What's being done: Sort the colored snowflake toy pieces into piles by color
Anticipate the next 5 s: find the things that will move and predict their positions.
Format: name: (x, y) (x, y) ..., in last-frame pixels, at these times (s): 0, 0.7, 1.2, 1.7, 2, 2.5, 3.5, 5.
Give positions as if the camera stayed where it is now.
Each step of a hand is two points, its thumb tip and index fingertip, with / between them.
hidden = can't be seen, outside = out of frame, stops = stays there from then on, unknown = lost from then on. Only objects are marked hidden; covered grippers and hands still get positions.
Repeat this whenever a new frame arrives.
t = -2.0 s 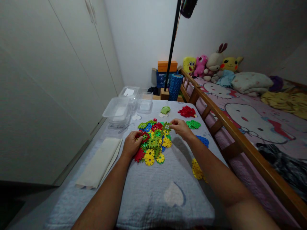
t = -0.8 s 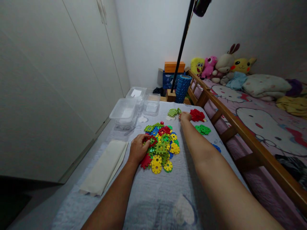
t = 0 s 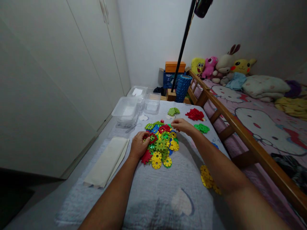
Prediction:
light green ring piece: hidden (170, 121) (174, 114) (172, 114) (171, 115) (169, 112) stops
right hand: (171, 127)/(172, 127) (173, 125)/(175, 124) (172, 115)/(175, 114) (172, 118)/(171, 117) (170, 119)/(169, 119) (169, 116)/(170, 114) (166, 115)/(168, 112) (186, 124)/(187, 122)

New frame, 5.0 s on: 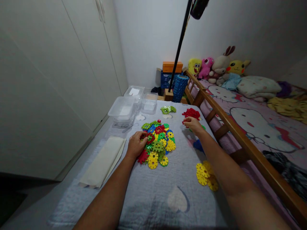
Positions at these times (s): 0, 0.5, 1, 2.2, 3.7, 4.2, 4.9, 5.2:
small red connector: (184, 122) (197, 118) hidden (198, 121) hidden hidden hidden hidden
small red connector: hidden hidden hidden (171, 121) (198, 119) (195, 118) (198, 118) (199, 118)
right hand: (183, 123)/(184, 121) (193, 116)/(195, 115) unknown

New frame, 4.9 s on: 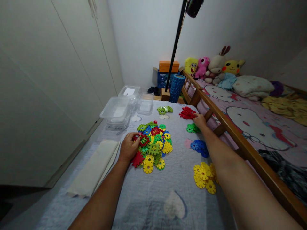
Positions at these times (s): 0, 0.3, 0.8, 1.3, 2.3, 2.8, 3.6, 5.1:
thin red toy piece: hidden hidden hidden hidden (163, 128) (194, 116) (193, 116) hidden
small red peg: (155, 122) (155, 122) (155, 122) (155, 122) (155, 122) (155, 122) (155, 122) (181, 115)
right hand: (195, 119)/(193, 115) (194, 120)/(193, 117) (197, 122)/(195, 119) (195, 120)/(193, 116) (167, 130)/(165, 129) (194, 118)/(192, 117) (193, 116)/(193, 116) (182, 116)/(180, 114)

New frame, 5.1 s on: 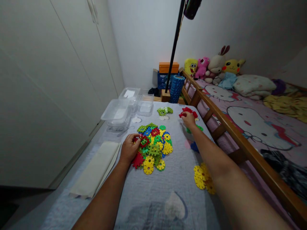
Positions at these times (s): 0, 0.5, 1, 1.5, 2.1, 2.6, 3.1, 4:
small red peg: (181, 116) (193, 114) hidden hidden hidden hidden hidden hidden
red snowflake disc: (155, 132) (155, 132) (155, 132) (155, 132) (167, 125) (191, 115) (190, 114) hidden
right hand: (182, 117)/(180, 115) (194, 117)/(193, 114) (187, 116)/(186, 114) (158, 132)/(158, 130) (170, 125)/(171, 125) (192, 113)/(194, 114) (191, 114)/(192, 112) (163, 139)/(161, 139)

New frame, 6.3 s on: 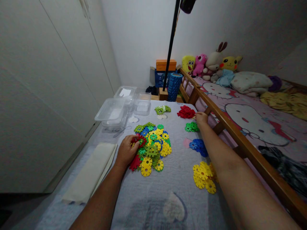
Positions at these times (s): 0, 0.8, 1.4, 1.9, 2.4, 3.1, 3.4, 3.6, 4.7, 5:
yellow snowflake disc: hidden (165, 136) (191, 146) (205, 170) (203, 171) hidden hidden hidden hidden hidden
light green square piece: (152, 151) (152, 151) (152, 151) (152, 151) (152, 151) (153, 151) (166, 146) (165, 145) (164, 114) (163, 111)
left hand: (139, 142)/(139, 138) (141, 145)/(140, 138) (140, 144)/(138, 138) (139, 143)/(138, 139) (139, 143)/(138, 139) (138, 143)/(138, 139) (132, 140)/(136, 138) (132, 138)/(137, 137) (141, 137)/(141, 133) (141, 137)/(141, 133)
right hand: (195, 114)/(194, 113) (167, 138)/(165, 135) (192, 145)/(193, 145) (210, 171)/(206, 169) (203, 164)/(200, 161) (156, 155)/(154, 146) (164, 151)/(166, 145) (165, 151)/(166, 144) (166, 117)/(167, 115) (163, 114)/(164, 112)

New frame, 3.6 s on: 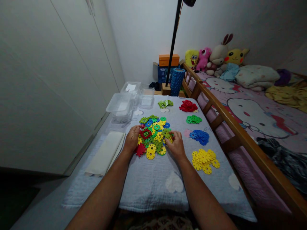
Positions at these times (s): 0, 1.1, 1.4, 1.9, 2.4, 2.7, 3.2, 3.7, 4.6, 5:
light green square piece: (167, 134) (167, 107) (166, 104) (163, 105) stops
light green notched piece: hidden hidden hidden hidden hidden hidden (162, 137) (162, 135) (167, 126) (167, 111)
left hand: (138, 127)/(142, 127) (146, 127)/(146, 124) (146, 127)/(146, 124) (147, 128)/(146, 123) (151, 132)/(151, 126) (151, 132)/(151, 126) stops
right hand: (167, 139)/(168, 134) (168, 110)/(169, 108) (166, 107)/(166, 105) (157, 115)/(156, 113) (161, 124)/(160, 121) (165, 140)/(163, 137) (164, 140)/(163, 136) (167, 139)/(164, 139) (168, 130)/(169, 125) (167, 114)/(169, 113)

